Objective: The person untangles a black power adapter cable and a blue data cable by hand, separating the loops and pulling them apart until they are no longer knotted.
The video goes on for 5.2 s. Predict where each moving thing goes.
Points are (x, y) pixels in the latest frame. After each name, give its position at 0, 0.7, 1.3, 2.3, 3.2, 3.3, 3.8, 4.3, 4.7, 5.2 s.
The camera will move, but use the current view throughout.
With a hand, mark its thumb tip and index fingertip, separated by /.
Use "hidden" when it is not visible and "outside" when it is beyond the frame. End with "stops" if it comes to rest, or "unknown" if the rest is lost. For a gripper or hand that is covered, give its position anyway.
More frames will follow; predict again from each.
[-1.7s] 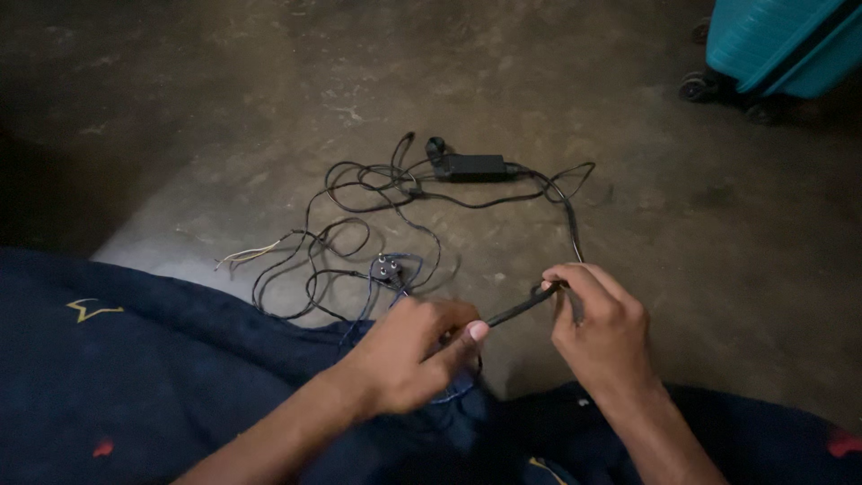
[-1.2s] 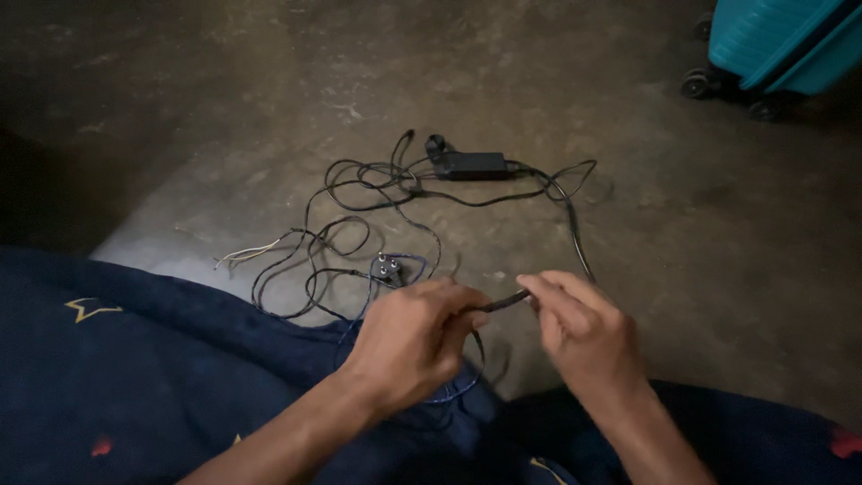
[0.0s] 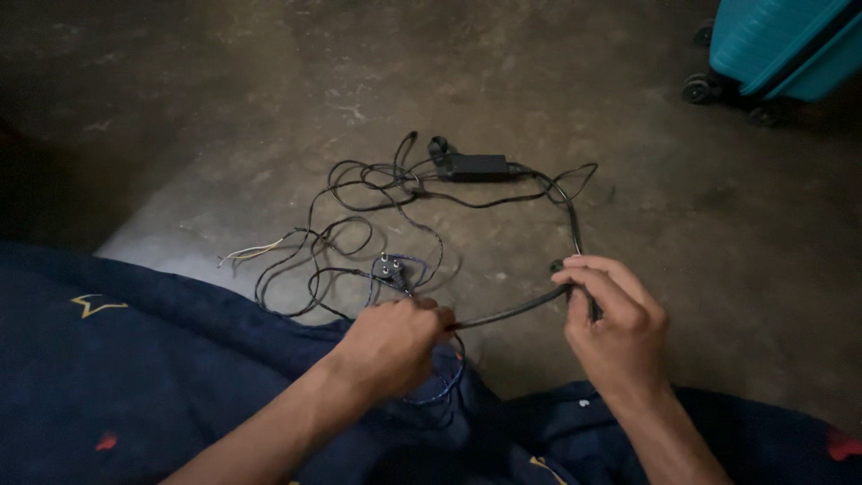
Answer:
long black cable with stripped ends: (509, 313) (504, 305) (517, 290) (492, 306) (330, 258) stops
thin blue cable: (384, 279) (377, 285) (345, 273) (492, 298) (485, 295) (485, 289) (494, 294) (502, 282) (501, 278) (495, 278)
left hand: (430, 339)/(443, 327) (486, 338)/(481, 327) (450, 354)/(454, 341) (450, 322)/(444, 315) (425, 310)/(447, 290) (408, 289)/(436, 275) (455, 327)/(491, 302) (423, 273)/(441, 260) (428, 269)/(435, 259) (449, 283)/(454, 272)
right hand: (578, 282)/(563, 269) (525, 301)/(511, 282) (589, 276)/(583, 256) (551, 294)/(529, 280) (540, 291)/(523, 279) (548, 287)/(531, 275) (501, 309)/(498, 277) (564, 277)/(558, 260) (535, 294)/(562, 238) (504, 308)/(530, 235)

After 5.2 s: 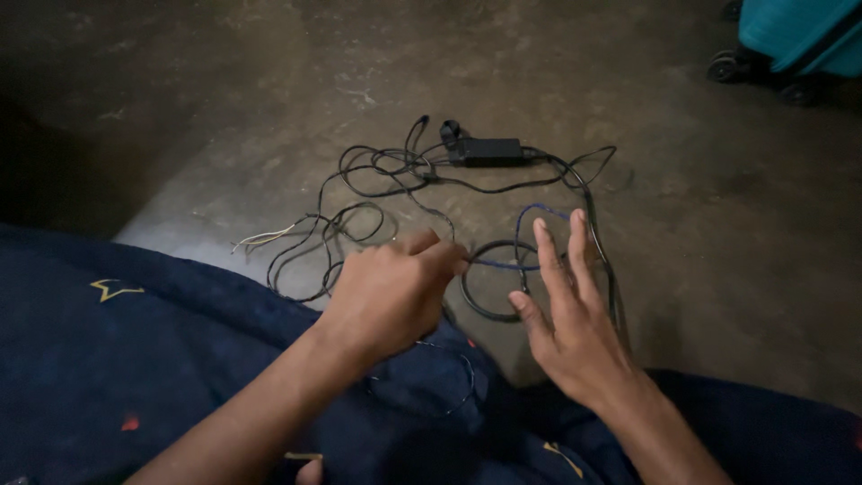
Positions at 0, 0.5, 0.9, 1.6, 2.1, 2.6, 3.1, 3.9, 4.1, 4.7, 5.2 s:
long black cable with stripped ends: (323, 242) (323, 242) (323, 242) (323, 242) (323, 242) (323, 242) (323, 242) (501, 277) (506, 292) (510, 251) (507, 294)
thin blue cable: (501, 264) (497, 287) (510, 264) (522, 255) (512, 268) (502, 262) (521, 290) (649, 264) stops
left hand: (454, 270)/(460, 259) (472, 303)/(469, 289) (434, 308)/(434, 296) (448, 306)/(481, 277) (453, 363)/(469, 288) (444, 309)/(468, 291) (472, 393)/(486, 362) (449, 303)/(491, 263) (470, 313)/(501, 277) (430, 270)/(436, 273) (477, 315)/(471, 303)
right hand: (512, 296)/(538, 221) (507, 296)/(510, 272) (551, 265)/(561, 254) (508, 306)/(492, 258) (550, 270)/(552, 254) (507, 308)/(496, 274) (561, 276)/(547, 258) (507, 304)/(505, 247) (535, 288)/(514, 267) (572, 267)/(563, 240) (527, 286)/(522, 267)

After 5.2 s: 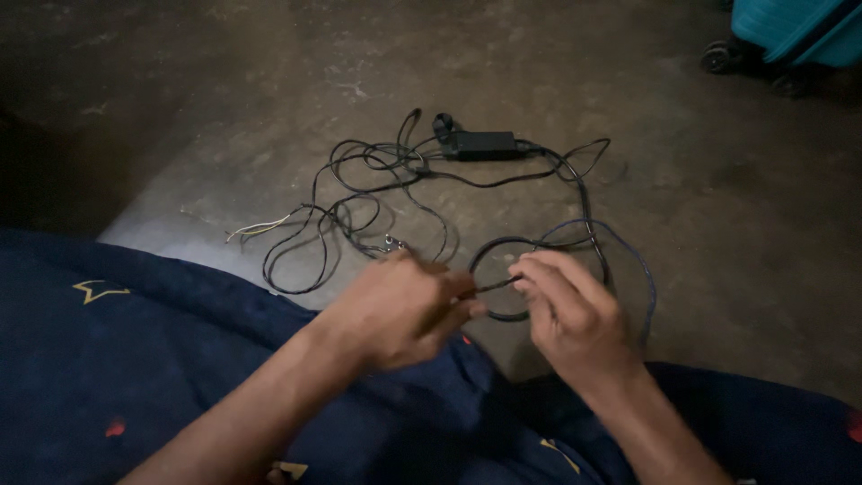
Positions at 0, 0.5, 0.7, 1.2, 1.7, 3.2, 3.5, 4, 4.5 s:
long black cable with stripped ends: (496, 284) (500, 271) (509, 272) (489, 277) (493, 267) (487, 264) (471, 264) (494, 261) (477, 245)
left hand: (470, 308)/(465, 296) (395, 257)/(404, 246) (452, 293)/(445, 230) (417, 293)/(423, 289) (463, 298)/(458, 289) (399, 292)/(429, 281) (406, 288)/(444, 252) (449, 308)/(450, 283) (373, 285)/(389, 264)
right hand: (521, 279)/(516, 259) (604, 235)/(601, 221) (579, 240)/(576, 225) (580, 247)/(588, 214) (525, 276)/(511, 249) (553, 266)/(533, 248) (501, 299)/(497, 248) (544, 266)/(537, 256) (562, 257)/(556, 245)

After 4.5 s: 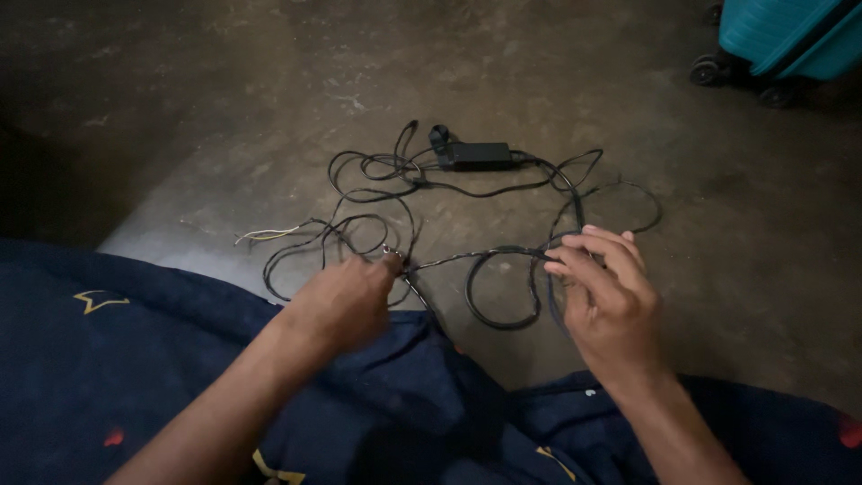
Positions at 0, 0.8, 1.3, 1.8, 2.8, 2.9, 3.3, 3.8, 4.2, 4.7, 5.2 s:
long black cable with stripped ends: (474, 253) (477, 273) (481, 290) (466, 284) (471, 290) (469, 290) (479, 310) (479, 286) (475, 297) (477, 301) (477, 292)
left hand: (371, 293)/(387, 272) (442, 291)/(449, 275) (440, 320)/(439, 316) (411, 295)/(436, 267) (441, 313)/(451, 270) (439, 313)/(449, 268) (410, 325)/(433, 307) (425, 316)/(450, 299) (439, 311)/(453, 300) (455, 319)/(461, 305) (422, 302)/(436, 287)
right hand: (558, 265)/(552, 253) (501, 301)/(497, 257) (535, 289)/(516, 274) (526, 279)/(536, 238) (494, 304)/(495, 253) (491, 307)/(493, 257) (514, 304)/(519, 270) (505, 301)/(509, 261) (495, 312)/(488, 285) (497, 312)/(484, 285) (523, 286)/(519, 271)

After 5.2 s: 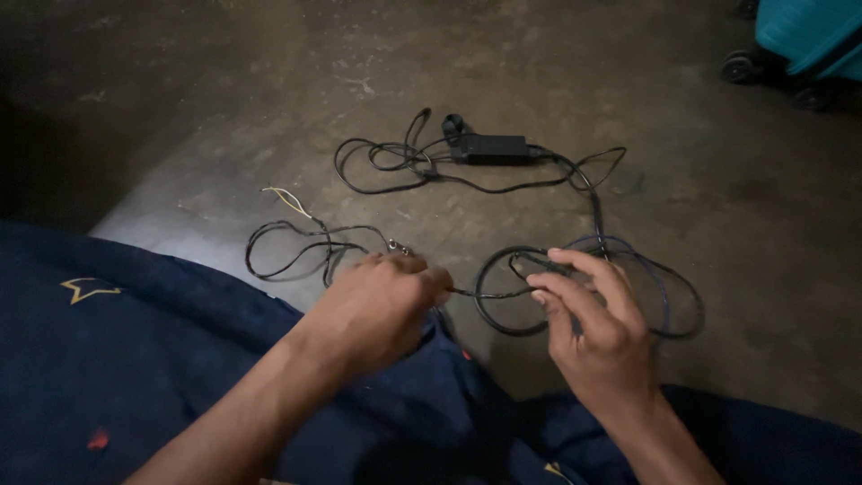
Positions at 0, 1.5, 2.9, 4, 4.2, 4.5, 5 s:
long black cable with stripped ends: (488, 295) (493, 294) (483, 297) (478, 292) (481, 296) (482, 290) (485, 262)
left hand: (429, 303)/(444, 288) (420, 340)/(461, 307) (400, 306)/(416, 293) (452, 304)/(438, 305) (451, 311)/(446, 302) (434, 319)/(439, 302) (455, 275)/(455, 261)
right hand: (536, 291)/(533, 275) (527, 301)/(523, 278) (542, 290)/(536, 273) (515, 307)/(506, 292) (518, 312)/(504, 296) (522, 302)/(516, 291) (509, 281)/(500, 261)

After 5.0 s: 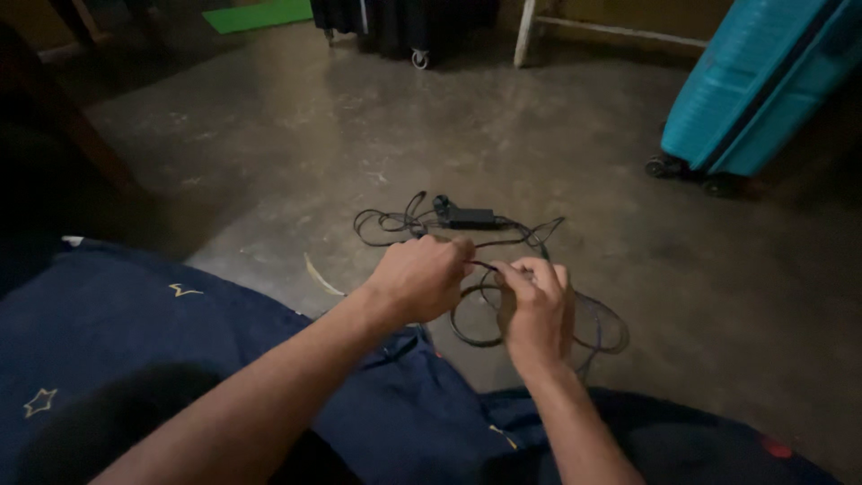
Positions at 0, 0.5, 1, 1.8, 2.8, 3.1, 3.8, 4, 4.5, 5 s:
long black cable with stripped ends: (485, 265) (457, 274) (468, 283) (498, 268) (497, 276) (506, 255) (518, 279) (506, 316) (508, 293) (484, 286)
left hand: (456, 277)/(457, 265) (421, 300)/(392, 308) (436, 294)/(435, 288) (454, 266)/(456, 258) (480, 305)/(459, 307) (473, 289)/(475, 258) (478, 321)/(506, 271) (462, 316)/(479, 285) (480, 342)/(493, 304) (418, 303)/(430, 295)
right hand: (507, 283)/(498, 265) (510, 299)/(509, 285) (493, 298)/(507, 256) (543, 279)/(550, 254) (541, 288)/(540, 276) (549, 283)/(547, 267) (525, 298)/(522, 267) (555, 285)/(547, 272) (524, 300)/(521, 283) (536, 293)/(534, 282)

